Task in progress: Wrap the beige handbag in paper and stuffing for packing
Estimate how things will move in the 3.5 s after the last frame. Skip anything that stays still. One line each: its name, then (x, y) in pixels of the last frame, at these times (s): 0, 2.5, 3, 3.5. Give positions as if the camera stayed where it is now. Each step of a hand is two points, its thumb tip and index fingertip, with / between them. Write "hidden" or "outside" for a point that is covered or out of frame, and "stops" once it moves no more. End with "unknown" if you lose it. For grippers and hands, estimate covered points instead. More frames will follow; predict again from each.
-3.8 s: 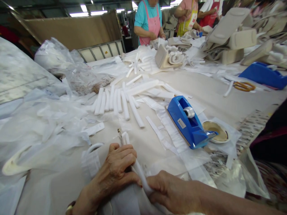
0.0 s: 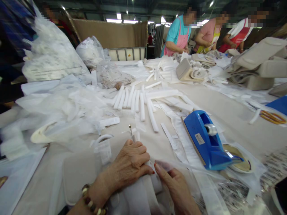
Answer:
beige handbag: (110, 188) (114, 193) stops
translucent white wrapping paper strip: (165, 169) outside outside outside
white foam edge tube: (149, 167) (137, 163) stops
left hand: (153, 169)/(143, 165) outside outside outside
right hand: (155, 162)/(152, 168) (132, 188)/(125, 176) unknown

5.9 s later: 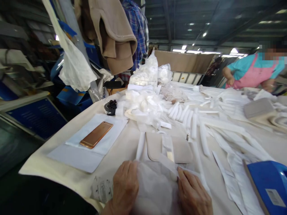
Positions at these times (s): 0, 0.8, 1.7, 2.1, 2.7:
translucent white wrapping paper strip: (127, 164) (170, 171) hidden hidden (166, 190)
right hand: (183, 181)/(178, 169) (187, 183)/(177, 171) (183, 179)/(177, 176) (184, 182)/(178, 170) (184, 181)/(178, 168)

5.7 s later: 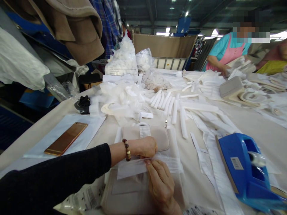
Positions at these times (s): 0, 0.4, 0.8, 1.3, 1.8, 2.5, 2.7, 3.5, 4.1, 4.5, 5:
translucent white wrapping paper strip: (141, 166) (141, 165) (141, 166) (140, 169) (149, 169) (149, 171) (150, 170) (150, 169) (144, 164) (144, 164) (142, 164)
right hand: (151, 169)/(146, 163) (149, 168)/(144, 163) (150, 170)/(144, 162) (154, 175)/(145, 165) (163, 155)/(157, 156) (163, 159)/(159, 163) (167, 159)/(160, 162) (162, 163)/(160, 164) (159, 159)/(160, 163) stops

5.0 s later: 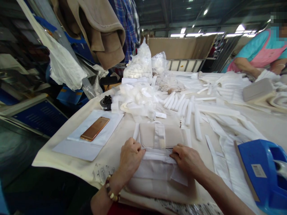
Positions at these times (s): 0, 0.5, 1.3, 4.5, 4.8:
translucent white wrapping paper strip: (157, 156) (157, 156) (150, 157) (153, 157) (149, 155)
piece of clear tape: hidden hidden hidden (151, 168) (140, 153)
left hand: (141, 150)/(139, 156) (140, 150)/(133, 145) (140, 150)/(134, 144) (159, 170)/(157, 157) (158, 169)/(159, 158)
right hand: (172, 154)/(174, 158) (174, 154)/(172, 152) (155, 159)/(153, 152) (154, 173)/(152, 179) (141, 152)/(143, 157)

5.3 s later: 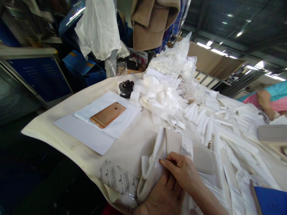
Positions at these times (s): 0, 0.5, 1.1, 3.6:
left hand: (186, 194)/(187, 176) (182, 200)/(182, 179) (179, 195)/(180, 177) unknown
right hand: (162, 159)/(169, 169) (167, 162)/(167, 168) (165, 161)/(172, 160) outside

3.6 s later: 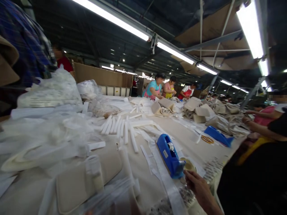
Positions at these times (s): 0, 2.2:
right hand: (182, 169)/(182, 172) outside

